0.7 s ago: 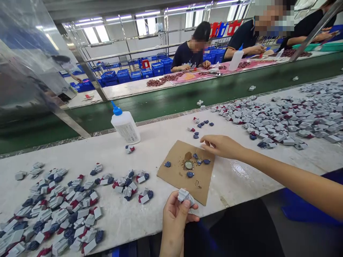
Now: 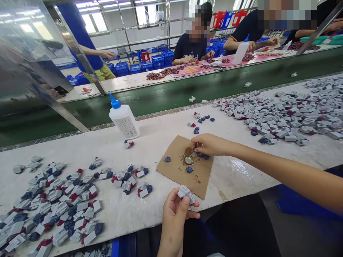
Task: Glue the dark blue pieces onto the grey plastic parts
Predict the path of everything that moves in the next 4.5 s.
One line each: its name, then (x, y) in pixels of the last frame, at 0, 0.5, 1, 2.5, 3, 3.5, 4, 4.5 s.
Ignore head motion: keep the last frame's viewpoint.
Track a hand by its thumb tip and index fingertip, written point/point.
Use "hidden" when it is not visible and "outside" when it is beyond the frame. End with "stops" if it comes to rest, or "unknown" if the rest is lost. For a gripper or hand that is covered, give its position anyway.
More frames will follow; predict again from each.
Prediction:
grey plastic part with red tip: (185, 193) (185, 195) (182, 190) (162, 144) (122, 157) stops
grey plastic part with red tip: (192, 99) (192, 99) (192, 99) (192, 99) (192, 99) (145, 104) (137, 111) (132, 107)
dark blue plastic piece: (194, 149) (187, 160) (186, 161) (162, 140) (153, 129) hidden hidden hidden
left hand: (190, 194)/(189, 191) (189, 194)/(189, 192) (186, 191)/(183, 184) (146, 188)/(145, 184) (144, 148)/(145, 137) (159, 137)/(161, 135) (130, 153)/(133, 153) (128, 137)/(131, 136)
right hand: (198, 149)/(194, 150) (194, 159)/(190, 164) (190, 161)/(184, 163) (160, 138)/(157, 139) (152, 124)/(151, 122) (146, 111)/(147, 107) (143, 112)/(143, 109) (131, 111)/(129, 107)

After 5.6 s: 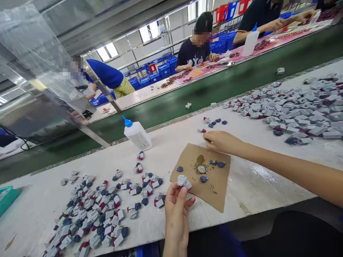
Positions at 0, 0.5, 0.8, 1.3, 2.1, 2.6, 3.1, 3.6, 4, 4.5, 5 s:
grey plastic part with red tip: (184, 181) (182, 187) (182, 189) (190, 193) (187, 191) (138, 177) hidden hidden hidden hidden hidden
grey plastic part with red tip: (188, 106) (188, 106) (188, 106) (188, 106) (188, 106) (188, 106) (161, 138) (184, 180) (180, 187) (178, 190) (179, 190)
dark blue plastic piece: (206, 139) (198, 170) (199, 170) (198, 185) (192, 188) hidden hidden hidden hidden hidden hidden
dark blue plastic piece: (211, 126) (211, 126) (211, 126) (211, 126) (211, 126) (211, 126) (211, 126) (211, 126) (208, 134) (198, 167) (198, 169)
left hand: (186, 186)/(181, 183) (185, 190)/(182, 190) (184, 192)/(182, 193) (195, 197)/(189, 195) (191, 195)/(184, 196) (146, 178)/(144, 171) (160, 168)/(154, 162) (188, 183)/(184, 182) (185, 190)/(181, 187) (184, 192)/(182, 190) (183, 193)/(183, 190)
right hand: (208, 142)/(207, 144) (201, 170)/(200, 171) (202, 170)/(199, 171) (200, 183)/(195, 182) (192, 189)/(191, 192) (152, 121)/(153, 117) (165, 142)/(155, 134) (212, 138)/(210, 134) (208, 139)/(206, 139) (202, 166)/(195, 166) (203, 169)/(201, 172)

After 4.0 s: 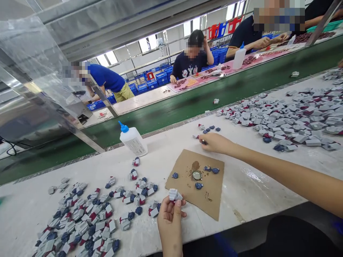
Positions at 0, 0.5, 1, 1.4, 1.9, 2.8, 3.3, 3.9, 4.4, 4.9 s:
grey plastic part with red tip: (175, 195) (173, 198) (174, 198) (176, 200) (182, 198) (182, 202) (145, 176) hidden hidden hidden
grey plastic part with red tip: (216, 101) (216, 101) (216, 101) (216, 101) (216, 101) (216, 101) (216, 101) (174, 153) (182, 184) (185, 199)
dark blue plastic piece: (203, 141) (195, 174) (194, 176) (194, 175) (192, 186) (190, 199) (151, 180) hidden hidden hidden
dark blue plastic piece: hidden (206, 132) (206, 132) (206, 132) (206, 132) (206, 132) (206, 132) (206, 132) (204, 131) (206, 141)
left hand: (180, 198)/(176, 195) (179, 201)/(178, 198) (179, 201)/(178, 199) (181, 203)/(179, 198) (189, 200)/(188, 196) (190, 204)/(187, 197) (150, 183)/(148, 175) (171, 166)/(167, 160) (190, 186)/(183, 184) (188, 203)/(184, 198)
right hand: (203, 146)/(201, 146) (197, 173)/(191, 174) (198, 176)/(197, 179) (196, 175)/(194, 179) (193, 187)/(192, 186) (188, 200)/(192, 203) (164, 126)/(165, 126) (176, 153)/(168, 147) (204, 132)/(205, 131) (205, 143)/(202, 144)

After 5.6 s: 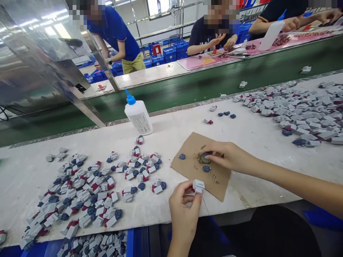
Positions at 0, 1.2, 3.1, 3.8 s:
grey plastic part with red tip: (243, 84) (243, 84) (197, 99) (209, 168)
dark blue plastic piece: (207, 154) (208, 175) hidden hidden
left hand: (200, 190)/(199, 183) (203, 184)/(199, 183) unknown
right hand: (208, 155)/(200, 153) (210, 178)/(207, 174) (197, 110)/(193, 104) (231, 114)/(230, 113)

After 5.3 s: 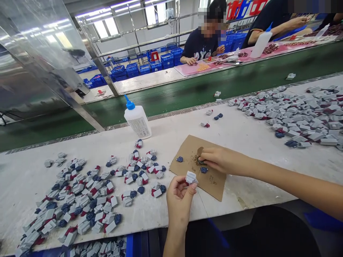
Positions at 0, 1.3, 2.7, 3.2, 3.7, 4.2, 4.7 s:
grey plastic part with red tip: (191, 178) (167, 169) hidden hidden hidden hidden hidden
grey plastic part with red tip: (217, 94) (217, 94) (216, 132) (181, 164) (211, 116) (219, 120) (219, 120)
grey plastic part with red tip: (291, 76) (291, 76) (291, 76) (291, 76) (291, 76) (174, 96) (216, 128)
dark blue plastic piece: (216, 118) hidden (234, 118) (228, 137) (277, 123) (262, 123) (247, 135)
left hand: (196, 182)/(191, 179) (169, 171)/(167, 162) (217, 137)/(209, 132) (182, 165)/(180, 162) (219, 120)/(214, 113) (169, 101)/(165, 99) (211, 130)/(207, 129)

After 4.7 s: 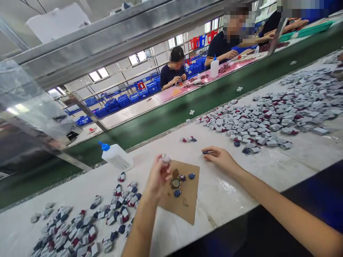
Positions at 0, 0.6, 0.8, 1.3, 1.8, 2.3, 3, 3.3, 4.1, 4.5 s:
grey plastic part with red tip: (166, 159) outside outside (97, 246) (62, 248) hidden (111, 215) (116, 220) (131, 219) (107, 223)
dark blue plastic piece: (207, 152) (192, 166) (177, 180) (172, 184) (172, 187) (173, 186) (173, 183) (169, 189) (152, 214) (122, 158)
left hand: (166, 160)/(166, 158) (146, 216)/(146, 206) (152, 221)/(151, 213) (147, 222)/(148, 216) (130, 209)/(128, 205) (149, 183)/(147, 181) (139, 205)/(137, 202) (147, 211)/(144, 206) (155, 220)/(149, 213) (133, 221)/(129, 218)
right hand: (205, 154)/(201, 151) (191, 169)/(187, 168) (179, 186)/(174, 180) (179, 184)/(176, 187) (173, 189)/(175, 190) (177, 187)/(177, 189) (176, 185)/(177, 186) unknown

